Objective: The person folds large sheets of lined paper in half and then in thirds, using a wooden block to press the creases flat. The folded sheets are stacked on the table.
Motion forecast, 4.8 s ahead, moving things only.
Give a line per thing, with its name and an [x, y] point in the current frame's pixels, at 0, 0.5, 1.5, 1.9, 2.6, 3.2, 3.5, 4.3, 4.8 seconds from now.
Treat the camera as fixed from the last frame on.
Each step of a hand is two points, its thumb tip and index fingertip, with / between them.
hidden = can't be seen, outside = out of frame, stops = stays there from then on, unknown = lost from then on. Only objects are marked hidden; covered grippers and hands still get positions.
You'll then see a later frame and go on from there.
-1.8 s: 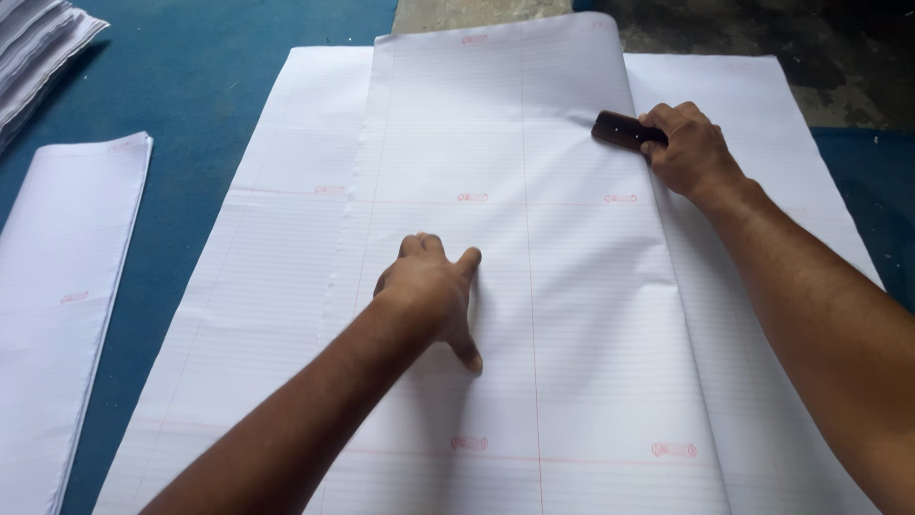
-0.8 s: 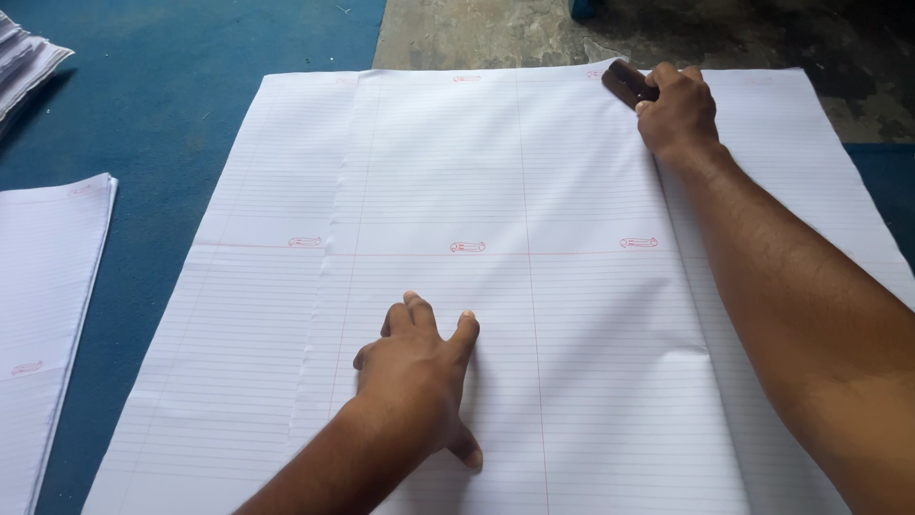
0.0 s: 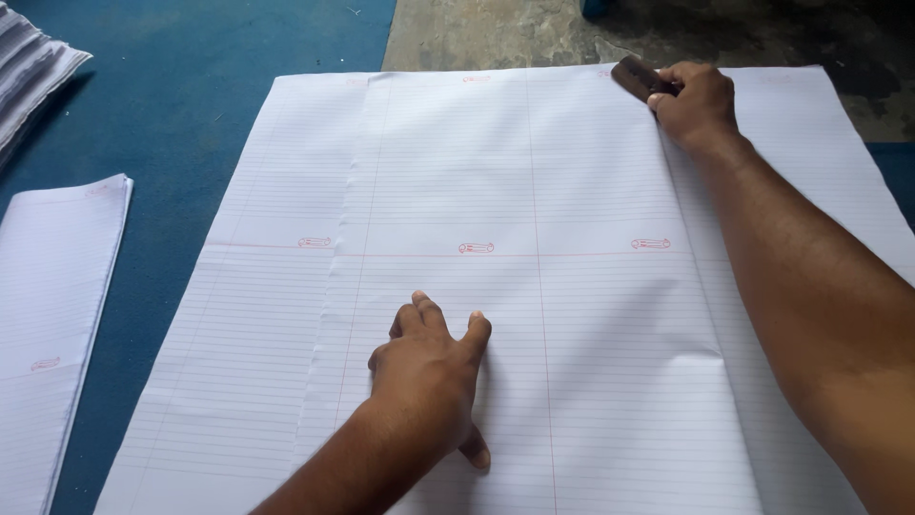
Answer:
dark wooden block: [646, 82] [660, 108] [687, 211] [692, 250] [713, 353] [726, 414] [715, 398] [715, 393] [720, 428]
large folded lined paper sheet: [518, 358] [515, 359] [508, 349] [506, 336] [512, 335] [513, 337] [506, 324] [504, 352] [506, 347]
left hand: [487, 479]/[475, 314] [476, 473]/[467, 302] [470, 434]/[456, 281] [471, 409]/[457, 267] [474, 399]/[454, 265] [478, 389]/[447, 276] [473, 369]/[456, 302] outside/[427, 440] outside/[427, 419]
right hand: [652, 97]/[663, 73] [664, 127]/[666, 100] [698, 227]/[687, 195] [700, 267]/[687, 232] [725, 376]/[706, 329] [739, 437]/[716, 385] [729, 418]/[708, 371] [732, 419]/[711, 371] [740, 458]/[720, 407]

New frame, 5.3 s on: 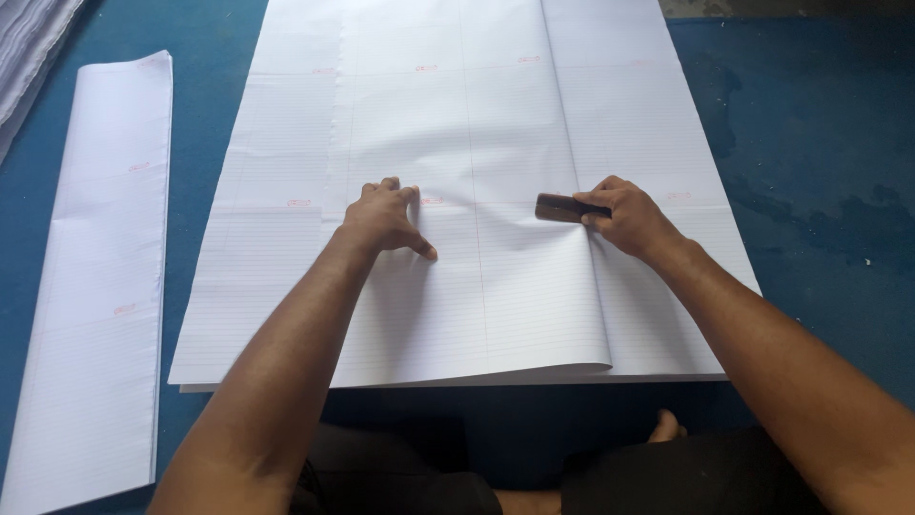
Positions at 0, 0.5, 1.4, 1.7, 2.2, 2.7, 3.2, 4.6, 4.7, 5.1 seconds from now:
dark wooden block: [575, 210] [580, 242] [597, 316] [598, 340] [602, 350] [630, 262] [674, 226] [660, 224] stops
large folded lined paper sheet: [452, 137] [453, 139] [456, 139] [457, 139] [458, 139] [451, 135] [453, 132] [499, 139] [494, 139] [472, 141]
left hand: [434, 262]/[413, 193] [434, 262]/[413, 194] [436, 261]/[415, 194] [436, 261]/[414, 193] [436, 259]/[413, 192] [430, 261]/[408, 188] [423, 242]/[402, 195] [382, 189]/[384, 190] [386, 191]/[388, 190] [389, 194]/[387, 189]
right hand: [582, 222]/[575, 201] [589, 253]/[579, 230] [608, 321]/[590, 299] [615, 348]/[591, 326] [617, 358]/[593, 337] [630, 259]/[623, 241] [674, 221]/[678, 209] [600, 136]/[597, 139] [578, 130]/[580, 131] [477, 151]/[509, 136]

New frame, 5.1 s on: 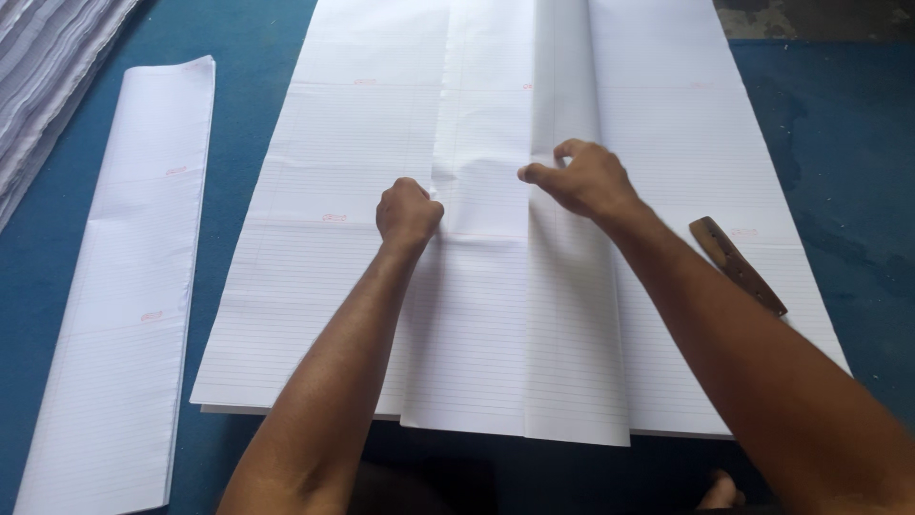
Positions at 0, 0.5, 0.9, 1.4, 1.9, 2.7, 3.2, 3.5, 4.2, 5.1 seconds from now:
large folded lined paper sheet: [522, 163] [513, 163] [507, 159] [508, 155] [509, 155] [506, 155] [506, 157] [506, 158] [507, 155] [503, 162]
left hand: [429, 213]/[428, 208] [433, 213]/[433, 216] [439, 211]/[435, 212] [430, 205]/[438, 208] [444, 201]/[441, 204] [448, 203]/[443, 205] [445, 207]/[444, 207] [446, 201]/[438, 207] [435, 205]/[432, 204] [480, 190]/[482, 163]
right hand: [529, 176]/[563, 159] [530, 209]/[577, 152] [541, 196]/[563, 145] [520, 200]/[553, 155] [504, 201]/[539, 153] [518, 196]/[538, 150] [517, 204]/[539, 159] [515, 207]/[536, 160] [516, 211]/[536, 162] [499, 190]/[509, 133]

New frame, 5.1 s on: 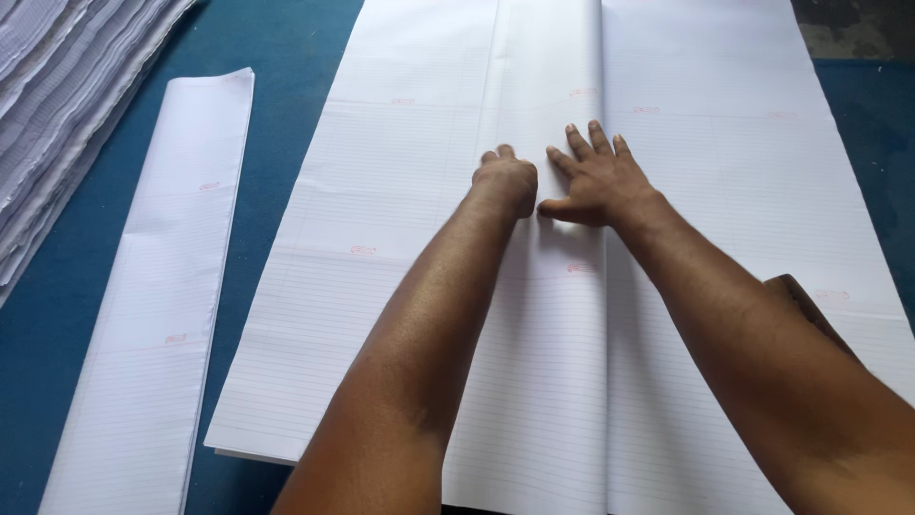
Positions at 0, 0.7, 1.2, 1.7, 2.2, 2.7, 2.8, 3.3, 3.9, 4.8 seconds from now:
dark wooden block: [818, 323] [818, 323] [819, 336] [819, 347] [804, 315] [630, 176] [598, 181] [586, 212] [593, 151] [588, 94]
large folded lined paper sheet: [542, 179] [540, 183] [540, 178] [543, 175] [541, 175] [541, 188] [538, 190] [538, 195] [539, 196] [531, 197]
left hand: [516, 209]/[519, 179] [530, 242]/[542, 154] [532, 241]/[543, 159] [533, 239]/[543, 155] [542, 233]/[541, 151] [544, 243]/[542, 149] [542, 242]/[539, 145] [538, 244]/[534, 145] [537, 246]/[536, 148] [531, 247]/[525, 149]
right hand: [538, 210]/[550, 148] [535, 209]/[547, 159] [644, 214]/[650, 204] [788, 314]/[813, 270] [776, 310]/[796, 291] [633, 189]/[616, 164] [599, 193]/[583, 168] [587, 231]/[567, 204] [591, 173]/[576, 147] [584, 116]/[573, 91]

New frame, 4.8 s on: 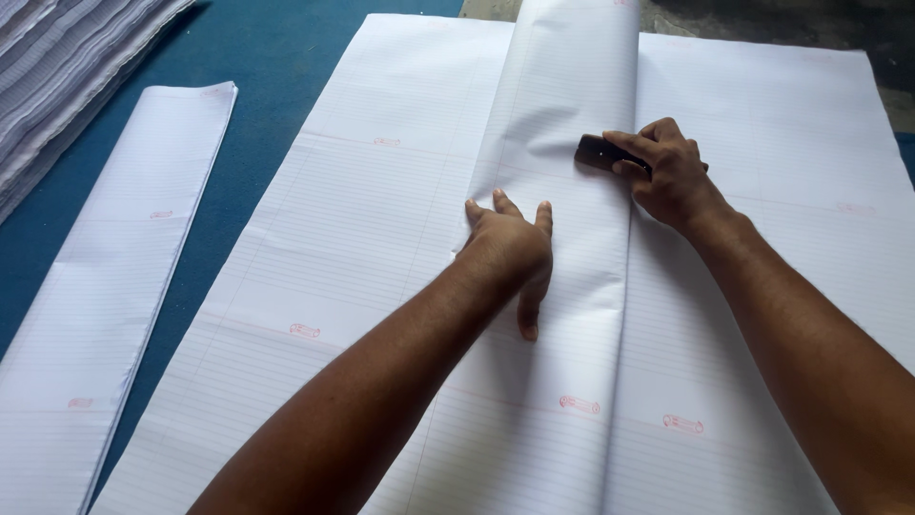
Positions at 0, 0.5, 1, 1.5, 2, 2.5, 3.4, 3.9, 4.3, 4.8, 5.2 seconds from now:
dark wooden block: [626, 157] [630, 135] [624, 113] [632, 108] [637, 76] [636, 83] [629, 156] [622, 186] [607, 220] [608, 253] [610, 278]
large folded lined paper sheet: [543, 265] [548, 297] [541, 306] [547, 306] [551, 315] [555, 312] [553, 293] [550, 266] [541, 250] [541, 256] [547, 251]
left hand: [537, 337]/[540, 206] [541, 366]/[547, 219] [532, 373]/[541, 229] [517, 311]/[538, 213] [516, 316]/[542, 211] [521, 316]/[539, 218] [538, 296]/[547, 187] [529, 272]/[538, 208] [516, 242]/[527, 213] [531, 321]/[513, 263] [536, 320]/[517, 261]
right hand: [618, 169]/[606, 138] [627, 147]/[616, 115] [619, 125]/[611, 96] [628, 119]/[620, 89] [632, 85]/[636, 55] [631, 94]/[638, 65] [627, 165]/[622, 139] [623, 198]/[614, 169] [605, 229]/[598, 200] [608, 264]/[602, 234] [607, 291]/[600, 257]

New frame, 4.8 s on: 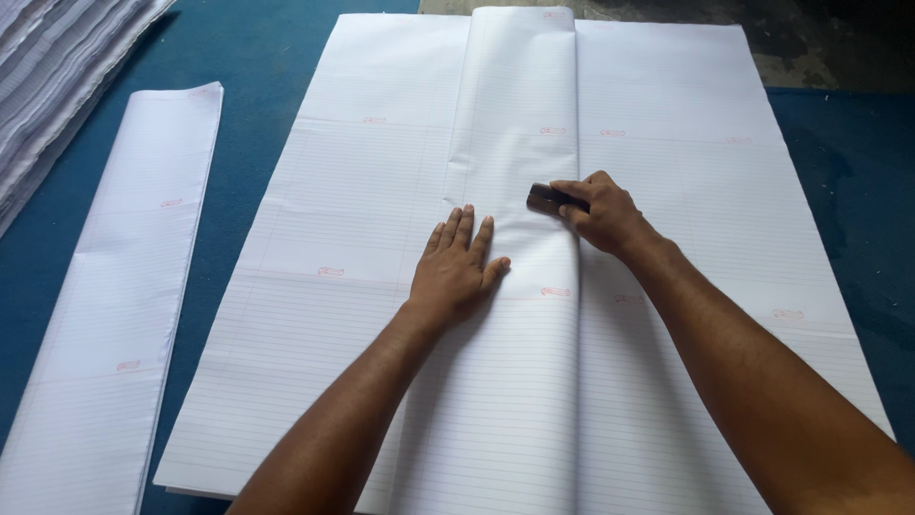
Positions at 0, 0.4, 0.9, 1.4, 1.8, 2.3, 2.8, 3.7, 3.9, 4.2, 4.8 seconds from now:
dark wooden block: [562, 203] [565, 221] [569, 259] [570, 293] [574, 287] [571, 279] [572, 281] [572, 300] [575, 310] [577, 325] [583, 374]
left hand: [506, 259]/[487, 217] [510, 257]/[491, 214] [513, 257]/[494, 213] [515, 254]/[485, 211] [455, 280]/[452, 270] [450, 310]/[423, 308] [446, 317]/[428, 333] [445, 321]/[427, 322] [447, 322]/[430, 325] [450, 322]/[433, 326] [454, 320]/[436, 321]
right hand: [563, 211]/[556, 188] [564, 231]/[556, 207] [569, 269]/[560, 244] [572, 304]/[558, 278] [573, 297]/[561, 270] [568, 290]/[558, 265] [569, 288]/[560, 265] [571, 312]/[561, 283] [574, 322]/[566, 292] [577, 340]/[570, 308] [582, 390]/[574, 353]

